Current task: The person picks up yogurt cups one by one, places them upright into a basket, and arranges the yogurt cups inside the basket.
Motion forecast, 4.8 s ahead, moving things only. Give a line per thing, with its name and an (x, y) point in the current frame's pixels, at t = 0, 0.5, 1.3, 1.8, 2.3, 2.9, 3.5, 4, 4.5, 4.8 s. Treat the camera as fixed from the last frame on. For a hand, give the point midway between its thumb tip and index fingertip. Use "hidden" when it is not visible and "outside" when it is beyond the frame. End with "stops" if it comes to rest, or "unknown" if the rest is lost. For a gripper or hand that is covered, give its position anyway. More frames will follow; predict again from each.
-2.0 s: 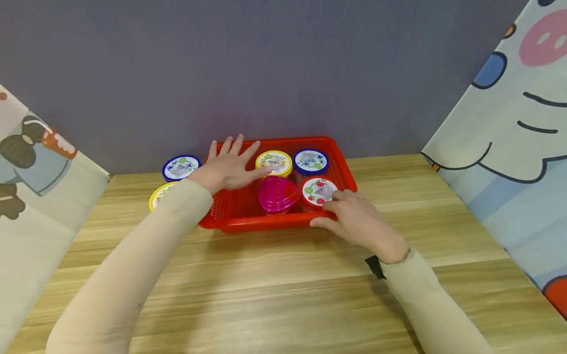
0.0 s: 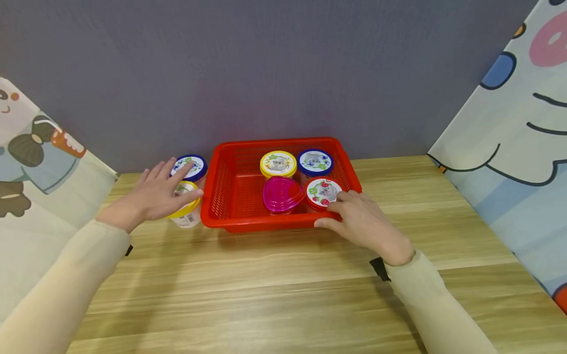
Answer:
yogurt cup with yellow lid: (183, 206) (183, 206) (183, 206) (184, 209) (184, 214) (184, 214) (179, 207) (177, 197) (176, 183) (177, 174)
left hand: (197, 178) (195, 191) (200, 193) (200, 197) (202, 203) (200, 204) (196, 195) (192, 182) (193, 170) (192, 162)

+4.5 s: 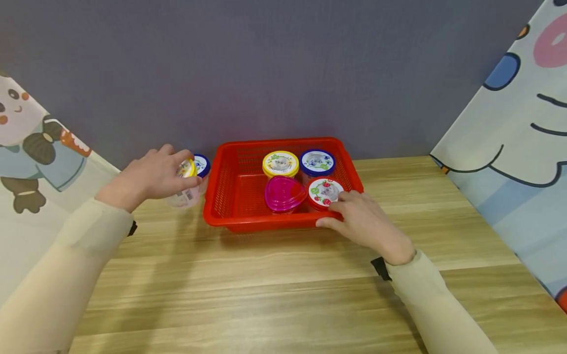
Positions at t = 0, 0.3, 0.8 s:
yogurt cup with yellow lid: (180, 182) (180, 174) (187, 161)
left hand: (196, 169) (196, 162) (203, 146)

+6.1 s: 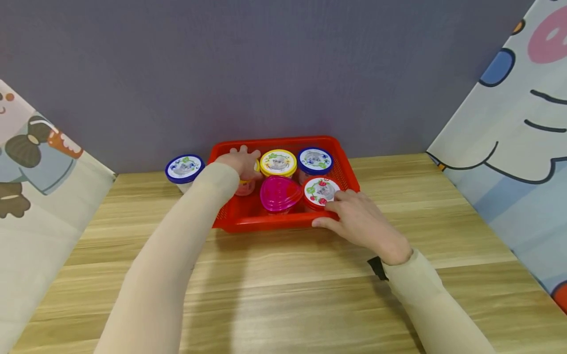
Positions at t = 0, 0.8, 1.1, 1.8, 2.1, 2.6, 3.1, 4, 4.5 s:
left hand: (261, 166) (261, 166) (262, 162) (256, 152) (247, 149) (232, 146) (213, 145) (195, 156) (201, 159)

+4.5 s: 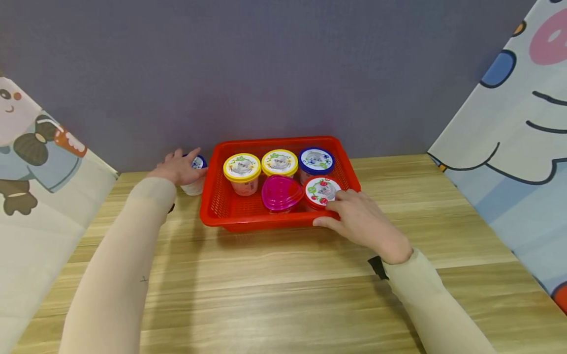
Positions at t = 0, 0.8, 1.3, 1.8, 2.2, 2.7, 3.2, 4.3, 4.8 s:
yogurt cup with blue lid: (190, 175) (189, 180) (188, 184) (187, 185) (183, 184) (179, 178) (178, 173) (188, 156) (202, 158)
left hand: (203, 158) (204, 164) (206, 168) (205, 171) (199, 170) (192, 167) (192, 160) (201, 139) (215, 143)

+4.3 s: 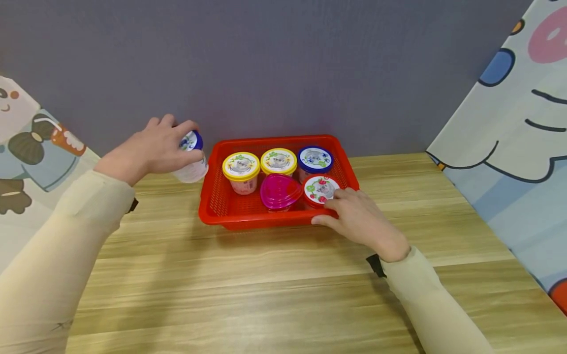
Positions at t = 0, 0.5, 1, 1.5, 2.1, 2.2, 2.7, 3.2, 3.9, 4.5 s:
yogurt cup with blue lid: (187, 155) (201, 157) (216, 163) (229, 173) (235, 185) (235, 187) (238, 193) (241, 196) stops
left hand: (199, 138) (214, 142) (230, 149) (243, 163) (252, 176) (252, 179) (254, 188) (258, 193) (261, 195) (262, 196)

